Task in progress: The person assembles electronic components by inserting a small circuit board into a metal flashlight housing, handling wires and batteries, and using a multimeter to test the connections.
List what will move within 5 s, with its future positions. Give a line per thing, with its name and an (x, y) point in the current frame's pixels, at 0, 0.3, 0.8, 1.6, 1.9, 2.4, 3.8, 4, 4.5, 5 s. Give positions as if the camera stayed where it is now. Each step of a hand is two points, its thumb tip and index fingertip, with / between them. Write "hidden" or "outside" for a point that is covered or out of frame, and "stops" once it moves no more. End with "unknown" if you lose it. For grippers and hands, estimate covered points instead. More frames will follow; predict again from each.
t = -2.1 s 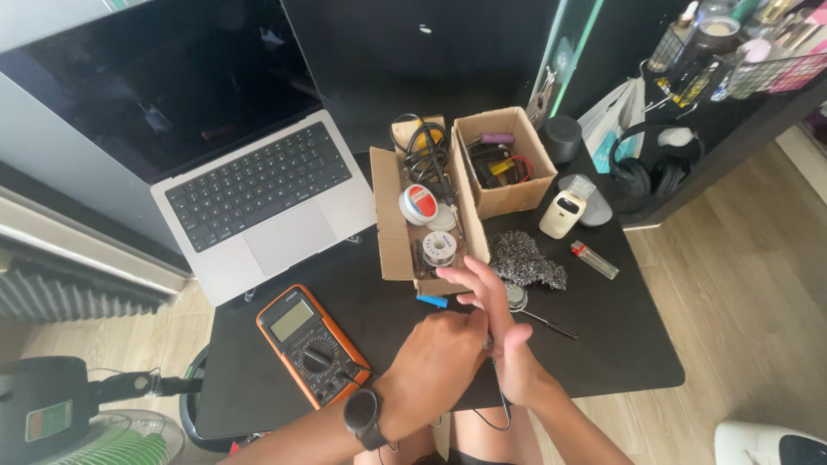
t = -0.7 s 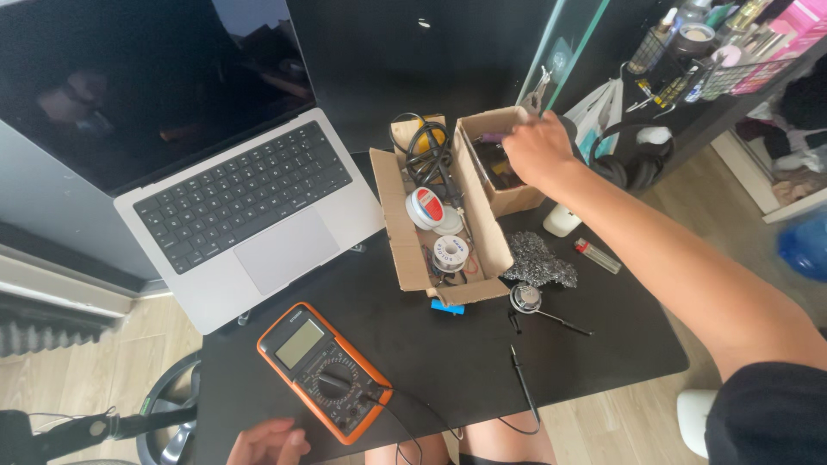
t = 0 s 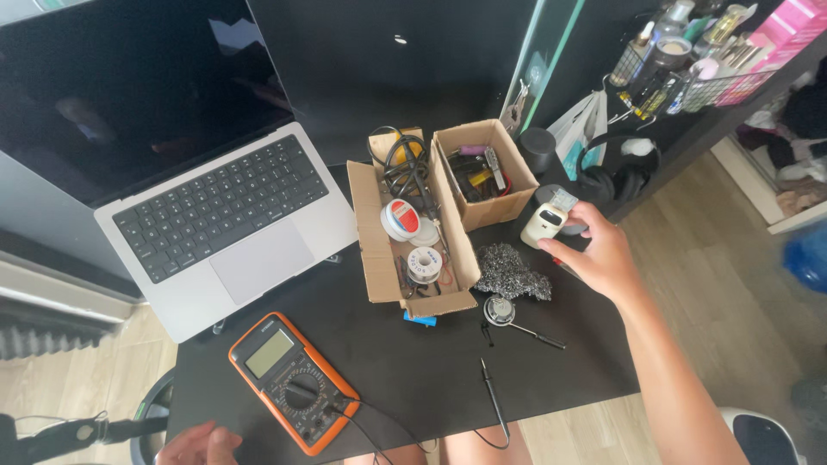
round metal part with thin rod: (499, 310) (499, 310) (499, 310) (499, 310) (499, 310) (498, 304) (519, 285) (513, 305) (478, 151) (447, 256)
black multimeter test leads: (494, 398) (494, 398) (494, 398) (494, 398) (494, 398) (494, 398) (494, 398) (494, 398) (484, 384) (487, 386)
left hand: (221, 425)/(204, 431) (221, 421)/(213, 418) (205, 431)/(200, 438) (230, 451)/(211, 447) (238, 454)/(224, 448) (332, 426)/(318, 414) (516, 330)/(495, 324) (507, 332)/(500, 316) (465, 401)/(460, 390) (455, 425)/(448, 417)
right hand: (543, 245)/(560, 207) (548, 244)/(560, 213) (592, 260)/(599, 235) (493, 193)/(472, 200) (523, 261)/(527, 253) (488, 318)/(515, 294) (524, 293)/(515, 282) (524, 308)/(511, 294) (476, 167)/(482, 149) (450, 265)/(433, 245)

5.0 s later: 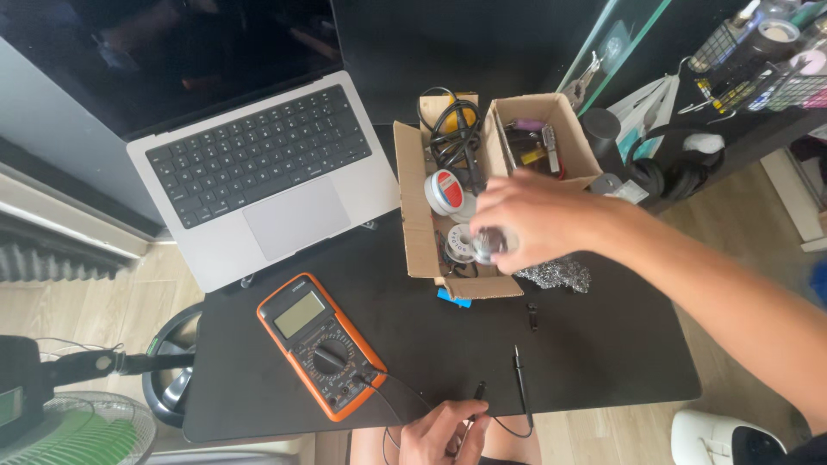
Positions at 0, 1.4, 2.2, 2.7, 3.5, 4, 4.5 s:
round metal part with thin rod: (490, 243) (604, 210) (581, 248) (572, 260) (531, 243) (513, 248) (498, 252)
round white tin with red label: (445, 191) (445, 191) (447, 130) (444, 155) (457, 185) (465, 185) (464, 184)
white solder spool: (461, 243) (461, 243) (461, 243) (461, 243) (489, 230) (476, 225) hidden
left hand: (483, 420)/(477, 411) (480, 239)/(510, 163) (461, 190)/(462, 124) (455, 185)/(455, 166) (477, 244)/(487, 175) (458, 234)/(467, 175) (501, 212)/(501, 205)
right hand: (504, 256)/(485, 231) (601, 239)/(595, 190) (579, 275)/(568, 224) (571, 289)/(562, 242) (535, 263)/(527, 219) (502, 255)/(504, 248) (560, 260)/(549, 231)

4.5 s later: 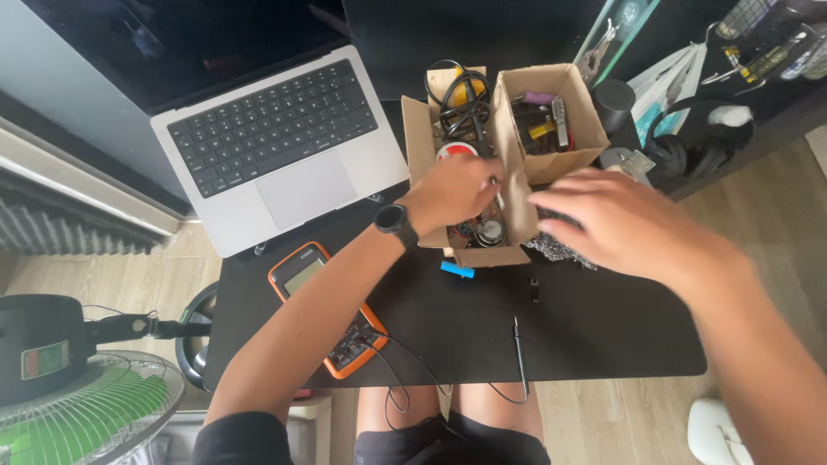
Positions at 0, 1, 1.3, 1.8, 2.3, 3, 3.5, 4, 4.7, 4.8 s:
blue cylindrical battery: (457, 270) (460, 263) (512, 293) (471, 229) (556, 143) (535, 153) (555, 132) (542, 95) stops
left hand: (494, 187)/(495, 181) (494, 199)/(493, 199) (463, 187)/(465, 177) (437, 223)/(440, 208) (431, 226)/(434, 214) (429, 229)/(431, 216) (430, 229)/(430, 217) (430, 231)/(430, 220) (446, 210)/(446, 196) (459, 217)/(460, 202)
right hand: (545, 230)/(536, 202) (473, 277)/(477, 260) (535, 299)/(537, 282) (493, 227)/(495, 216) (576, 140)/(579, 138) (557, 150)/(573, 149) (574, 130)/(579, 126) (558, 101)/(571, 84) (604, 98)/(619, 100) (579, 109)/(600, 108)

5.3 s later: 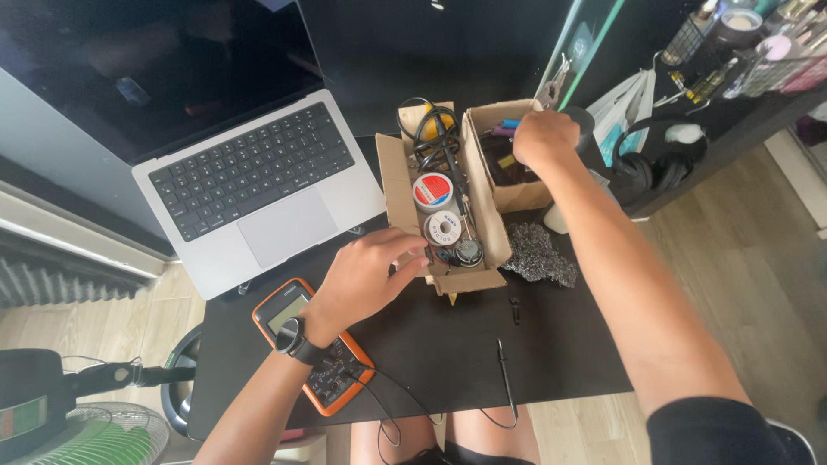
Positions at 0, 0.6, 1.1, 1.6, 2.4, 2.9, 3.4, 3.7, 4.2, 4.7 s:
silver folding pocket knife: (472, 192) (394, 252) (222, 346) (229, 351) stops
black multimeter test leads: (504, 377) (504, 377) (504, 377) (504, 377) (499, 372) (462, 390) (528, 429) (418, 434) outside outside
left hand: (424, 262)/(424, 245) (386, 259)/(404, 246) (236, 343)/(215, 349) (318, 384)/(291, 349) (349, 388)/(316, 339) (448, 414)/(455, 395) outside outside outside outside
right hand: (527, 145)/(534, 138) (418, 260)/(411, 259) (498, 327)/(493, 313) (353, 370)/(346, 355) (337, 375)/(342, 360) (482, 318)/(472, 301) (580, 75)/(580, 70) (570, 177)/(567, 172) outside outside

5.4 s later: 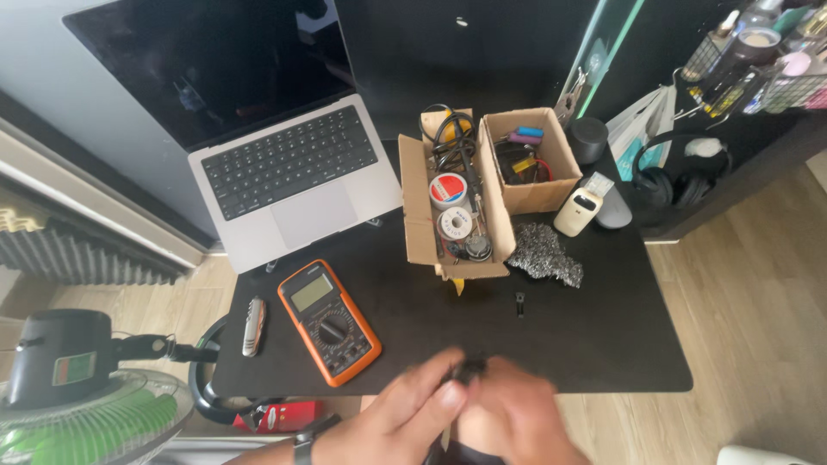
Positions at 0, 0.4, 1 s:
black multimeter test leads: (467, 372) (515, 277) (565, 177)
left hand: (476, 397)/(475, 387) (547, 216)/(543, 192) (557, 149)/(563, 167)
right hand: (488, 394)/(481, 376) (557, 239)/(565, 217) (572, 167)/(565, 153)

